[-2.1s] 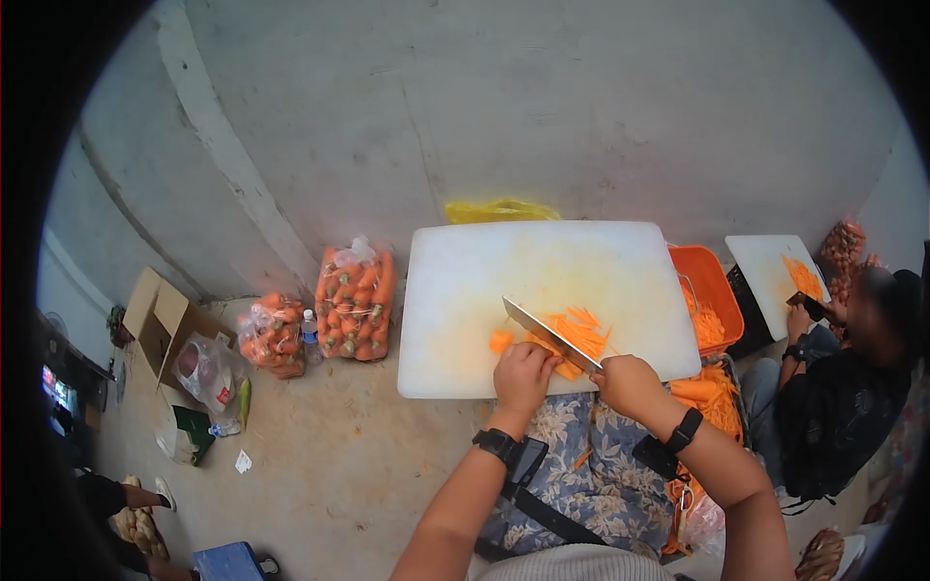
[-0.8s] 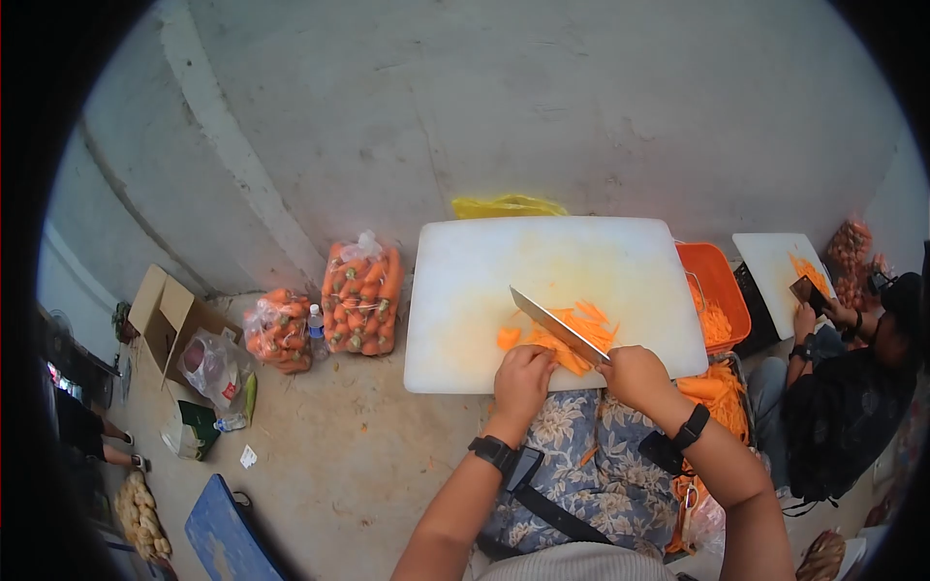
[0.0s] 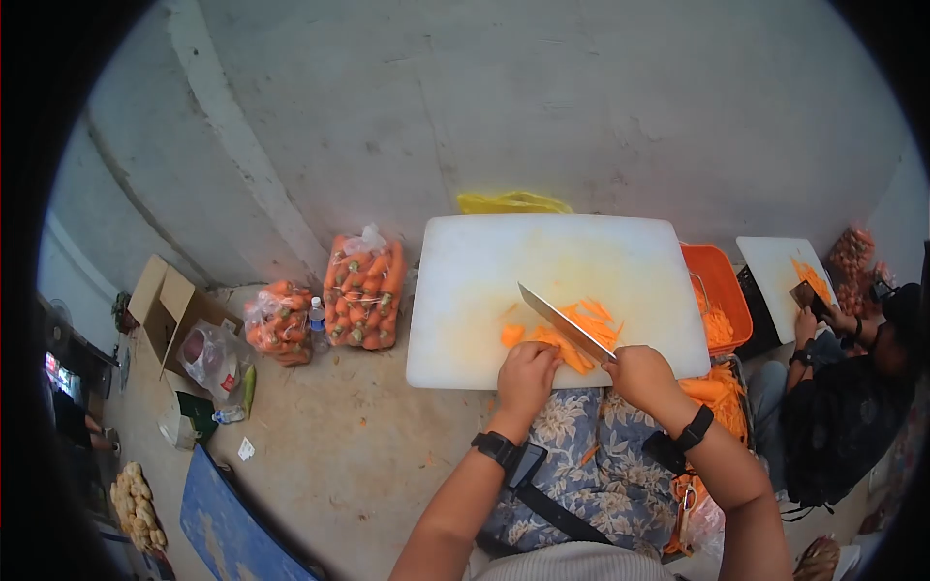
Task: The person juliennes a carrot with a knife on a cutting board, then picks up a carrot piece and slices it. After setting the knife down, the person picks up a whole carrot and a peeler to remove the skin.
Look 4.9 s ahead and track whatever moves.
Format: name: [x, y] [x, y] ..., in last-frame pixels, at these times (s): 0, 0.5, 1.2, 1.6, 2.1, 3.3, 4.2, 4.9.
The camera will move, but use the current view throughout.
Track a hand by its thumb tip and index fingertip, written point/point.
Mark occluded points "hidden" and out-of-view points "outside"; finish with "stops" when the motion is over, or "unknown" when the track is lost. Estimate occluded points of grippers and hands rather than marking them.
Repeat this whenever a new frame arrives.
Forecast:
steel cleaver: [568, 325] [567, 314] [560, 332] [560, 326] [557, 328] [578, 318] [714, 267] [623, 291]
stack of carrot slices: [552, 341] [553, 341] [552, 345] [553, 347] [554, 346] [544, 351] [531, 346] [541, 347]
pile of julienned carrot: [593, 322] [593, 322] [593, 322] [593, 322] [593, 322] [592, 321] [687, 287] hidden
right hand: [606, 366]/[619, 370] [608, 361]/[623, 367] [598, 372]/[615, 375] [597, 367]/[614, 373] [595, 366]/[612, 370] [606, 355]/[625, 357] [721, 298]/[727, 302] [637, 319]/[649, 329]

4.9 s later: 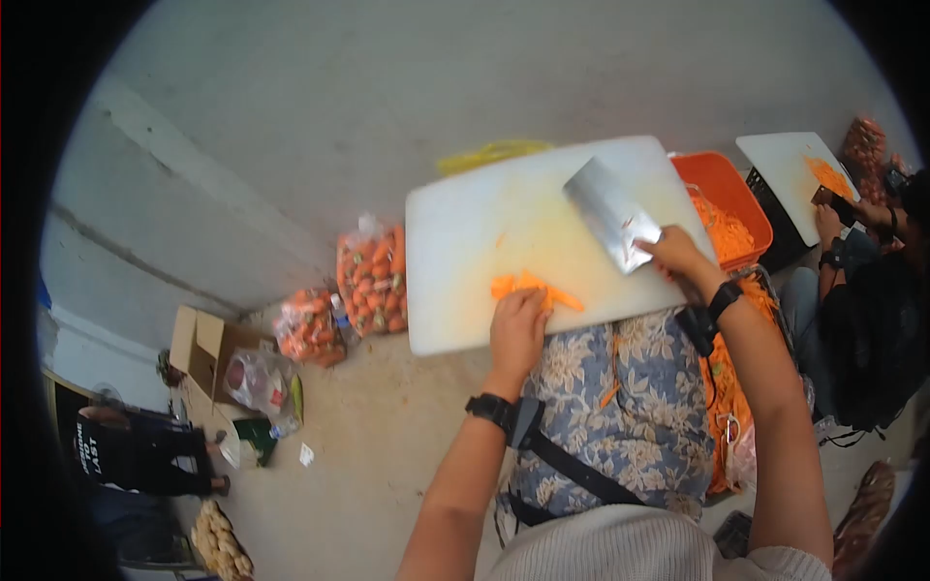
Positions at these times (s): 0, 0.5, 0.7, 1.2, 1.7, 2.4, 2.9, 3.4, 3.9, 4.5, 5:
steel cleaver: [613, 216] [662, 201] [659, 205] [657, 206] [657, 207] [669, 234] [664, 215] [660, 206] stops
stack of carrot slices: [541, 292] [551, 295] [549, 298] [549, 298] [549, 298] [564, 274] [559, 286] [563, 281] [564, 281] stops
small carrot piece: [503, 288] [503, 288] [503, 288] [510, 294] [540, 286] [541, 284] [541, 283] [539, 277] [538, 284] [525, 304] [566, 282]
left hand: [547, 313]/[541, 291] [549, 314]/[528, 281] [522, 314]/[487, 276] [508, 310]/[501, 292] [551, 312]/[528, 286] [574, 271]/[559, 260] [553, 303]/[545, 272] [574, 304]/[572, 297] [537, 294]/[530, 276] [532, 310]/[518, 292] [583, 293]/[556, 271]
right hand: [634, 243]/[652, 251] [672, 228]/[682, 248] [671, 233]/[685, 251] [669, 232]/[685, 254] [668, 227]/[684, 253] [667, 233]/[684, 258] [667, 230]/[682, 250] stops

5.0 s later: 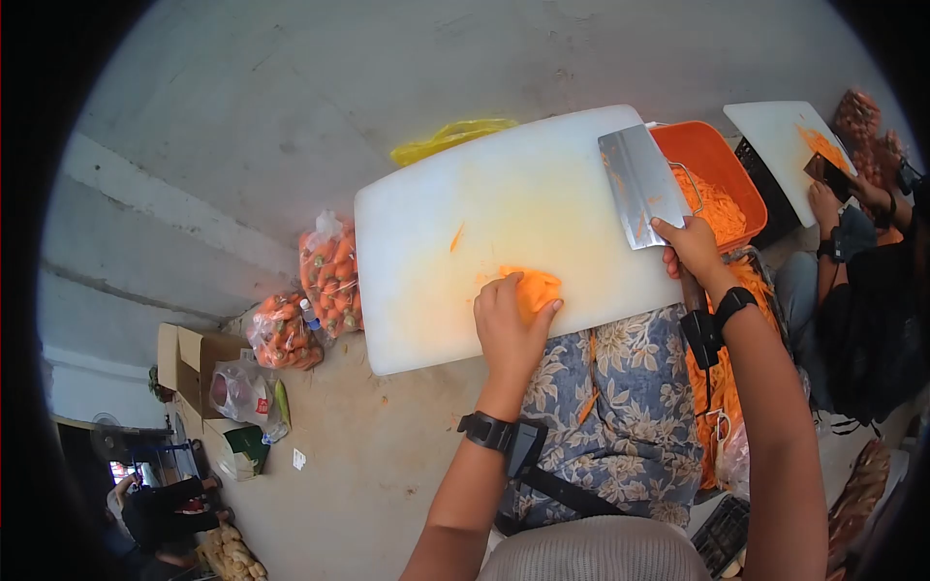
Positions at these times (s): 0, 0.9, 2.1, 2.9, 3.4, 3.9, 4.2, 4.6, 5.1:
steel cleaver: [645, 187] [648, 188] [649, 190] [549, 270] [530, 313] [548, 325] [555, 329] [556, 331] [536, 323]
left hand: [552, 303]/[520, 279] [514, 273]/[522, 254] [521, 322]/[515, 306] [543, 319]/[538, 296] [551, 336]/[552, 313] [546, 335]/[550, 313] [554, 341]/[556, 310] [544, 340]/[550, 321] [543, 332]/[544, 315]
right hand: [654, 220]/[667, 238] [655, 223]/[664, 238] [657, 221]/[669, 238] [623, 282]/[619, 262] [617, 298]/[575, 271] [630, 310]/[590, 283] [638, 307]/[592, 278] [632, 302]/[594, 276] [622, 299]/[587, 275]

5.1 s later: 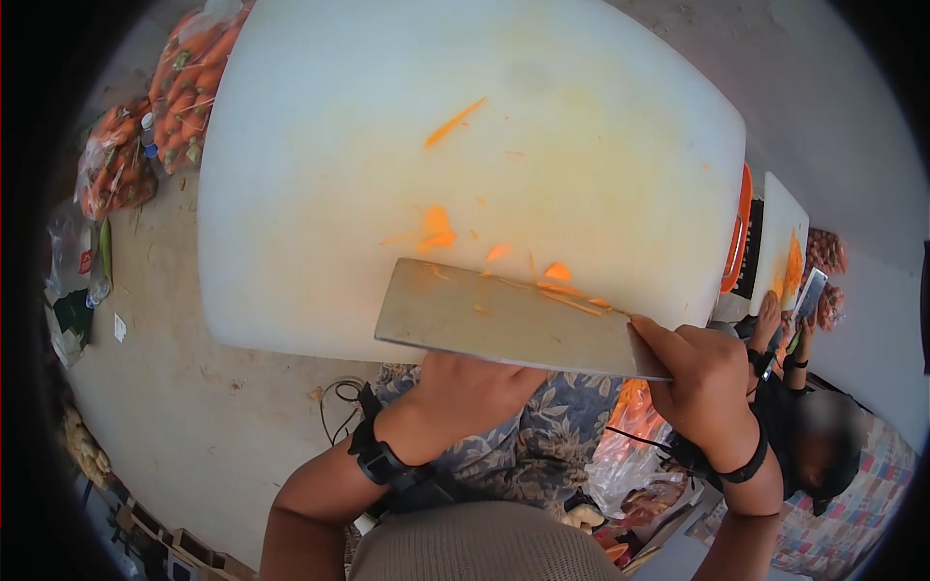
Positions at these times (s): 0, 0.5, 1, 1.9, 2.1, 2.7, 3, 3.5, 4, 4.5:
steel cleaver: [517, 320] [487, 318] [529, 320] [512, 314] [520, 313] [538, 207] [583, 297] [566, 310] [570, 262] [541, 287]
stack of carrot slices: hidden hidden hidden hidden hidden [568, 310] [576, 314] [570, 309] [563, 304] [493, 285]
left hand: [533, 351]/[550, 331] [527, 353]/[545, 332] [531, 359]/[546, 338] [529, 351]/[541, 337] [523, 351]/[544, 332] [540, 343]/[574, 325] [534, 338]/[570, 323] [534, 341]/[557, 319] stops
right hand: [659, 371]/[643, 320] [630, 363]/[615, 316] [665, 383]/[649, 332] [658, 377]/[642, 333] [654, 369]/[642, 331] [605, 312]/[611, 309] [661, 375]/[665, 365] [661, 384]/[662, 362] [659, 356]/[660, 337] [652, 373]/[654, 342]

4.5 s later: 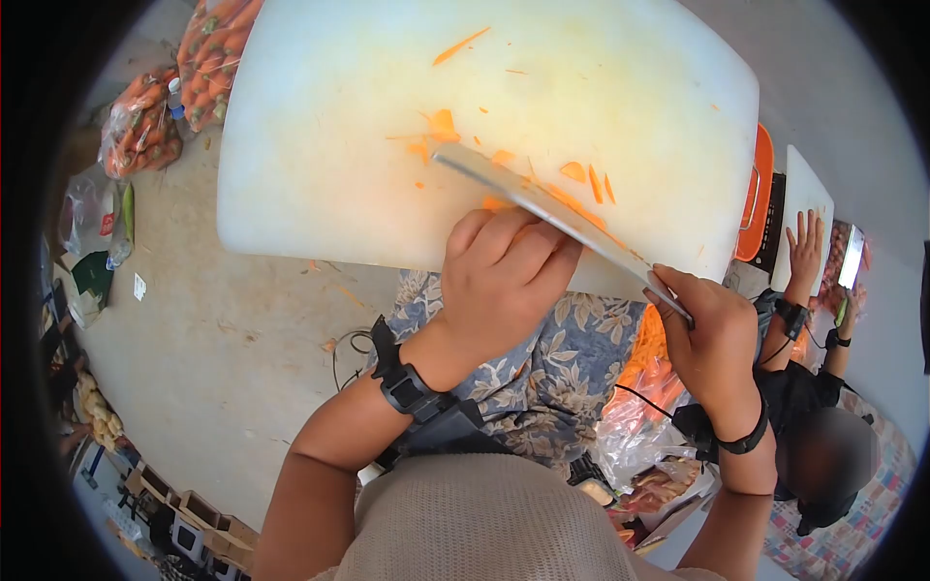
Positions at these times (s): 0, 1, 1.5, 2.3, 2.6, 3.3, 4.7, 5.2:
steel cleaver: [552, 214] [541, 213] [532, 162] [505, 176] [568, 163] [525, 155] [541, 206] [526, 151]
stack of carrot slices: [503, 203] [556, 219] [572, 224] [582, 240] [569, 221] [564, 224] [558, 241] [558, 235]
left hand: [554, 262]/[569, 241] [550, 263]/[561, 236] [556, 253]/[565, 229] [555, 257]/[569, 228] [550, 257]/[563, 232] [546, 256]/[565, 233] [523, 254]/[541, 227] [529, 249]/[548, 230]
right hand: [664, 309]/[665, 273] [668, 313]/[661, 275] [632, 260]/[634, 245] [621, 264]/[626, 257] [656, 285]/[666, 277] [614, 253]/[623, 250] [634, 303]/[648, 302] [598, 255]/[621, 269]

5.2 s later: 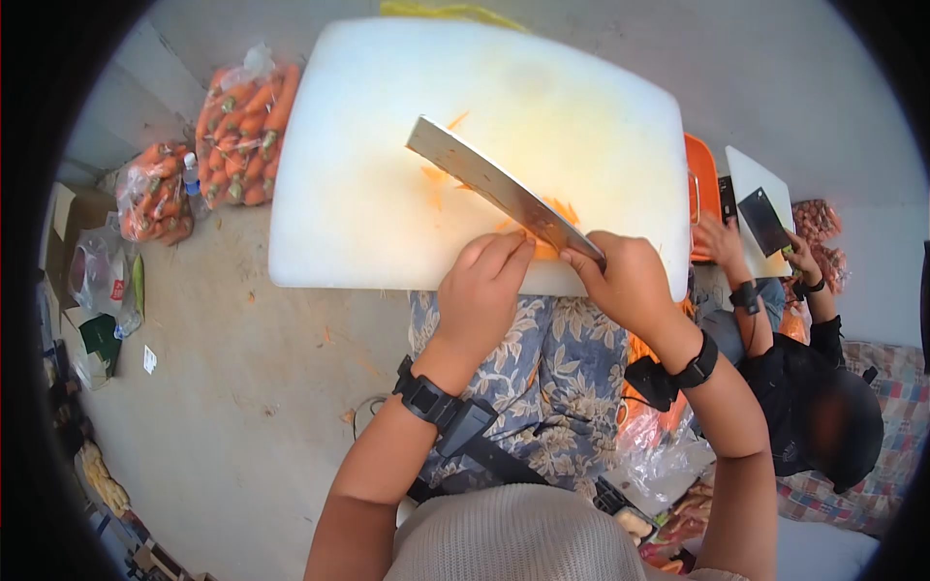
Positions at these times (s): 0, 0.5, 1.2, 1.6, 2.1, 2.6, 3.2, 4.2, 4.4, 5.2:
steel cleaver: [503, 192] [518, 251] [514, 239] [489, 234] [508, 243] [460, 227] [501, 240] [499, 239] [476, 217] [494, 235]
stack of carrot slices: [538, 248] [500, 247] [519, 254] [504, 253] [518, 257] [514, 257] [510, 257] [505, 257] [513, 262] [501, 255]
left hand: [518, 264]/[529, 246] [512, 271]/[523, 255] [506, 271]/[517, 262] [500, 271]/[513, 263] [509, 269]/[513, 264] [505, 270]/[507, 266] [500, 269]/[502, 263] stops
right hand: [570, 256]/[591, 265] [599, 301]/[618, 304] [589, 303]/[607, 303] [563, 296]/[578, 294] [587, 311]/[604, 309] [556, 292]/[552, 283] [574, 309]/[589, 311] [565, 307]/[580, 310] [545, 296]/[559, 296] [567, 304]/[585, 305]

